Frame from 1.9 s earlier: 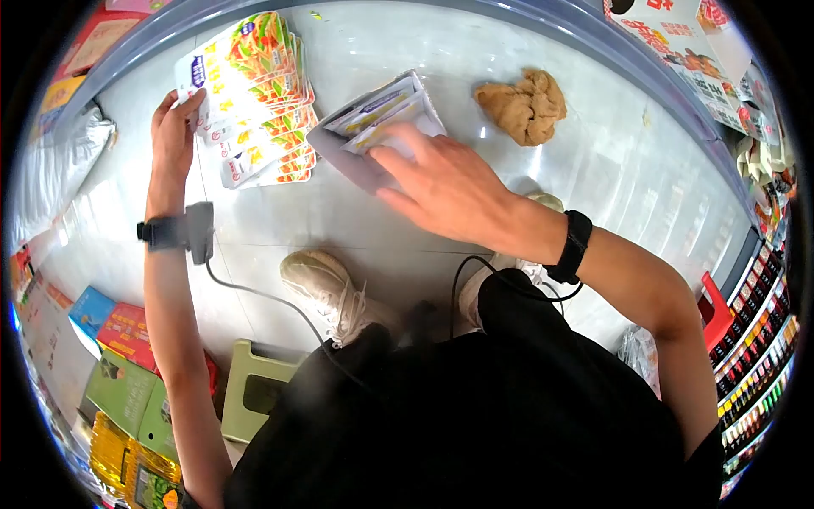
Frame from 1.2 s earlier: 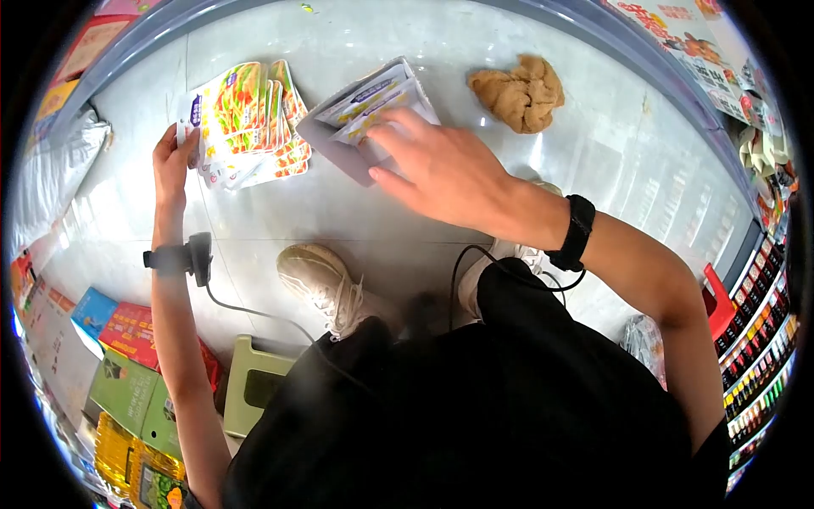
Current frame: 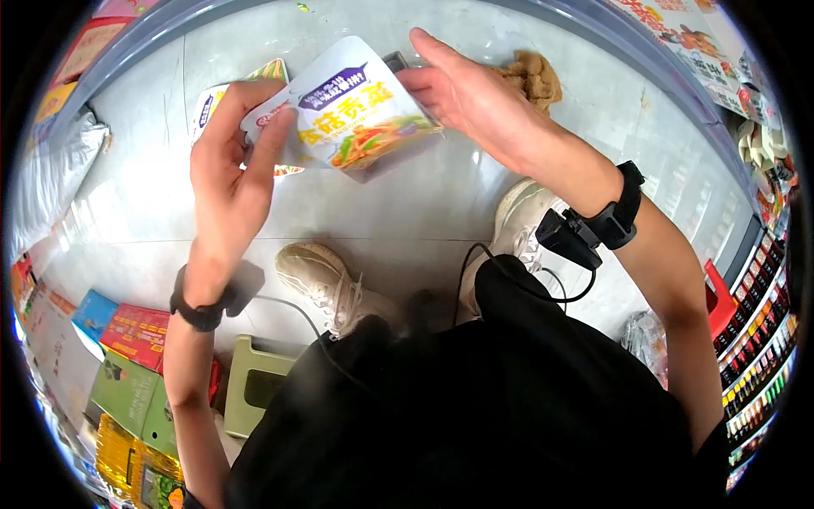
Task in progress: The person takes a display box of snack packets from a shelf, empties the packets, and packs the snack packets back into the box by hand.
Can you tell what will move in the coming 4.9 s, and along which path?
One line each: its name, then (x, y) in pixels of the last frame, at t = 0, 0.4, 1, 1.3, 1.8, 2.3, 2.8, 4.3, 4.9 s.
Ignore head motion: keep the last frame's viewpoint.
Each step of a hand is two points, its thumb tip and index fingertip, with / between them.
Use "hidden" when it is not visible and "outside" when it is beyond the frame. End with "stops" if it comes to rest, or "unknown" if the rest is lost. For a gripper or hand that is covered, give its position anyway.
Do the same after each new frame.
small cardboard display box: (388, 153) (388, 153) (388, 153) (388, 153) (388, 153) (388, 153) (388, 153) (387, 115) (382, 116)
white snack packet: (343, 109) (363, 100) (364, 106) (364, 106) (364, 106) (364, 106) (364, 106) hidden hidden
white snack packet: (214, 108) (214, 108) (214, 108) (214, 108) (209, 116) (338, 143) (368, 117) (365, 91) (365, 91)
small bunch of white snack packets: hidden hidden hidden hidden hidden hidden hidden (250, 127) (207, 138)
white snack packet: hidden hidden hidden hidden hidden (229, 114) (229, 114) (242, 92) (231, 76)
left hand: (284, 114)/(284, 94) (322, 112)/(324, 86) (308, 143)/(312, 102) (217, 129)/(178, 126) (174, 128)/(165, 131) (255, 184)/(215, 167) (333, 141)/(336, 114) (218, 142)/(200, 150) (159, 142)/(156, 149)
right hand: (418, 31)/(370, 90) (410, 81)/(402, 68) (405, 155)/(394, 131) (398, 164)/(390, 152) (399, 173)/(389, 162) (388, 159)/(358, 94) (414, 123)/(404, 85) (402, 189)/(389, 172) (396, 185)/(381, 164)

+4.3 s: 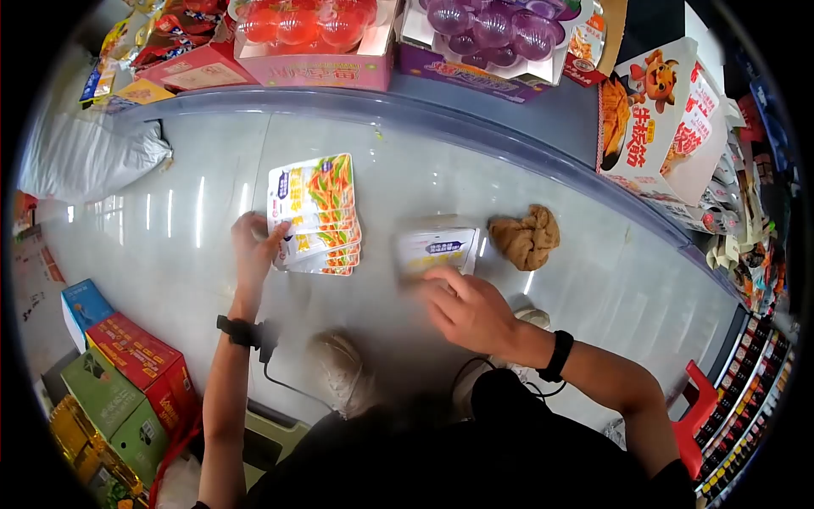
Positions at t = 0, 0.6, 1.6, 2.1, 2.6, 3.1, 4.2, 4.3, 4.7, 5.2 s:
small bunch of white snack packets: (312, 223) (284, 221) (458, 308) (457, 275) (451, 299) (453, 289) (441, 269) stops
white snack packet: (310, 188) (307, 171) (405, 171) (405, 171) (405, 171) (405, 171) (405, 171) (405, 171) (418, 175) (428, 173)
left hand: (280, 224)/(261, 223) (237, 204)/(232, 208) (402, 313)/(415, 307) (447, 324)/(431, 254) (416, 312)/(424, 284) (417, 298)/(418, 270) (381, 174)/(359, 151) (386, 169)/(356, 151) (394, 175)/(382, 176) (404, 166)/(396, 169)
right hand: (436, 310)/(430, 296) (434, 307)/(427, 291) (466, 373)/(451, 301) (464, 298)/(456, 272) (468, 306)/(461, 278) (468, 298)/(468, 272) (465, 295)/(460, 281) (457, 304)/(448, 289) (468, 294)/(450, 265) (460, 295)/(443, 258)

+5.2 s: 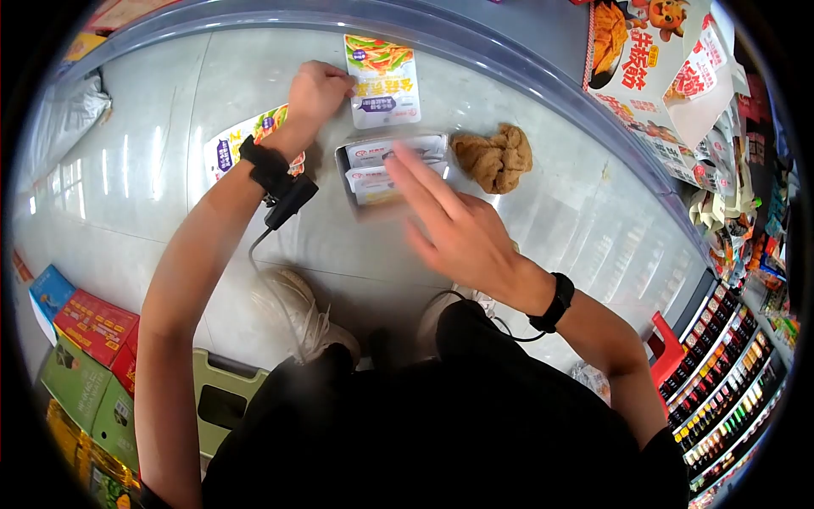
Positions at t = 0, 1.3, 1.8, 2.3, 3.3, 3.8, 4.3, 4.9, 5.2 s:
white snack packet: (383, 81) (377, 200) (417, 217) (401, 191) (399, 184) (399, 184) (399, 184) hidden hidden
white snack packet: (238, 143) (238, 143) (238, 143) (238, 143) (227, 143) (404, 290) (388, 210) (416, 187) (414, 177)
left hand: (355, 76)/(347, 81) (287, 225)/(305, 182) (368, 224)/(382, 209) (361, 175)/(372, 156) (187, 154)/(174, 140) (378, 341)/(406, 343) (342, 238)/(375, 215) (381, 203)/(421, 175) (380, 186)/(412, 152)
right hand: (418, 217)/(395, 171) (449, 226)/(448, 192) (432, 245)/(435, 199) (415, 234)/(405, 189) (416, 258)/(407, 251) (438, 279)/(418, 231) (431, 229)/(423, 201) (438, 208)/(435, 182) (443, 174)/(432, 155)

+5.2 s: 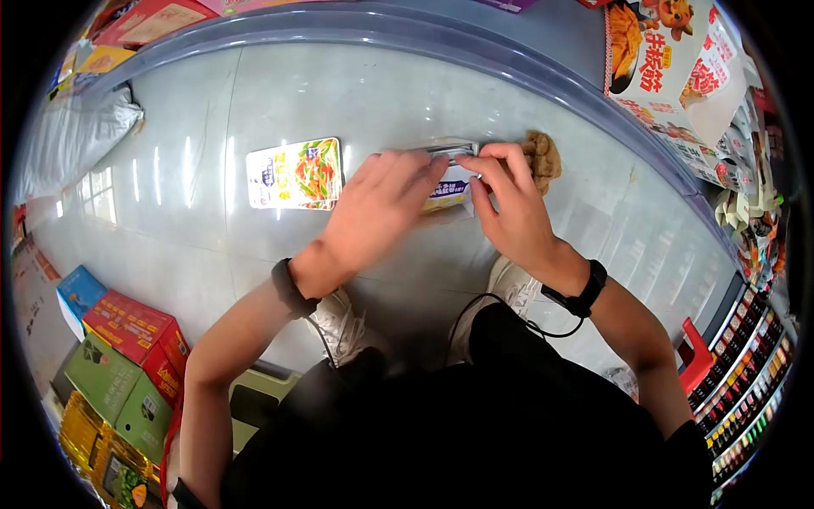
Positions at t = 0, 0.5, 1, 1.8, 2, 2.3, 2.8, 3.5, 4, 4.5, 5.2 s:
small cardboard display box: (443, 178) (424, 185) (430, 185) (437, 192) stops
white snack packet: (448, 186) (429, 189) (431, 192) (434, 205) (434, 205) (434, 205) (434, 205) hidden hidden hidden hidden
white snack packet: (294, 173) (294, 173) (294, 173) (299, 172) (312, 165) (299, 221) (436, 225) (449, 217) (435, 216) stops
left hand: (415, 194)/(445, 161) (406, 194)/(399, 153) (414, 177)/(404, 155) (286, 181)/(247, 179) (283, 176)/(279, 177) (235, 198)/(222, 188) (394, 247)/(405, 235) (420, 241)/(434, 221) (388, 218)/(371, 165) (291, 189)/(239, 165) (282, 179)/(258, 163)
right hand: (475, 183)/(464, 164) (449, 184)/(442, 146) (447, 180)/(456, 155) (435, 236)/(434, 173) (440, 233)/(421, 185) (474, 196)/(466, 154) (483, 197)/(468, 158) (469, 236)/(463, 224) (466, 212)/(468, 190) (455, 228)/(467, 201) (459, 240)/(468, 201)

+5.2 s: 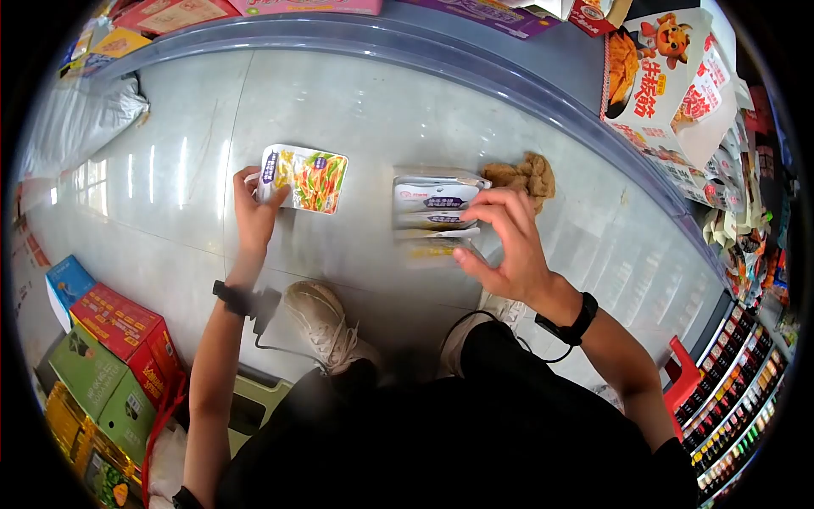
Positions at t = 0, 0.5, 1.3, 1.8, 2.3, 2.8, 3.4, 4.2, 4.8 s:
white snack packet: (303, 178) (326, 211) (444, 253) (442, 252) (436, 240) (442, 222) (438, 226) hidden hidden
left hand: (284, 186)/(261, 167) (286, 215)/(287, 144) (401, 264)/(420, 248) (407, 280)/(422, 265) (406, 262)/(419, 244) (408, 245)/(422, 227) (406, 248)/(425, 228) (400, 255)/(437, 216) (402, 260)/(434, 216)
right hand: (458, 253)/(469, 216) (456, 255)/(460, 182) (466, 225)/(461, 179) (455, 284)/(455, 256) (458, 259)/(451, 243) (470, 235)/(453, 223) (460, 251)/(450, 199) (448, 255)/(445, 207) (438, 260)/(438, 200)

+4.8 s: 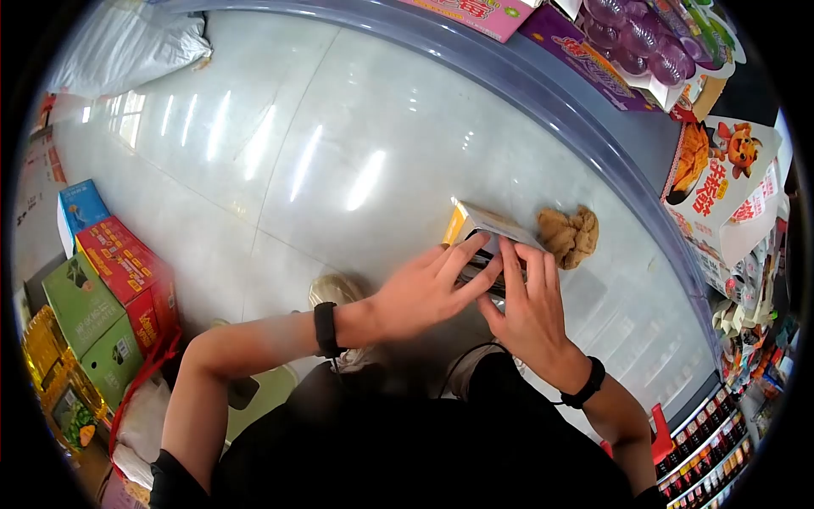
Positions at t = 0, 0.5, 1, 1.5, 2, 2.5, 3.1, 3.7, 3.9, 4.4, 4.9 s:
small cardboard display box: (490, 244) (490, 244) (490, 244) (490, 244) (490, 244) (490, 244) (490, 244) (515, 256) stops
left hand: (452, 286)/(499, 255) (453, 287)/(495, 259) (452, 291)/(495, 261) (454, 296)/(484, 269) (450, 295)/(481, 256) (445, 294)/(487, 252) (457, 291)/(498, 252) (486, 279)/(496, 201) (491, 288)/(499, 211) (499, 246)/(495, 201) (506, 228)/(513, 216)
right hand: (486, 293)/(505, 239) (488, 294)/(502, 249) (485, 296)/(498, 245) (485, 300)/(493, 257) (487, 295)/(491, 244) (498, 305)/(484, 272) (517, 289)/(507, 256) (550, 311)/(562, 292) (539, 302)/(553, 282) (518, 305)/(550, 262) (512, 300)/(549, 255)

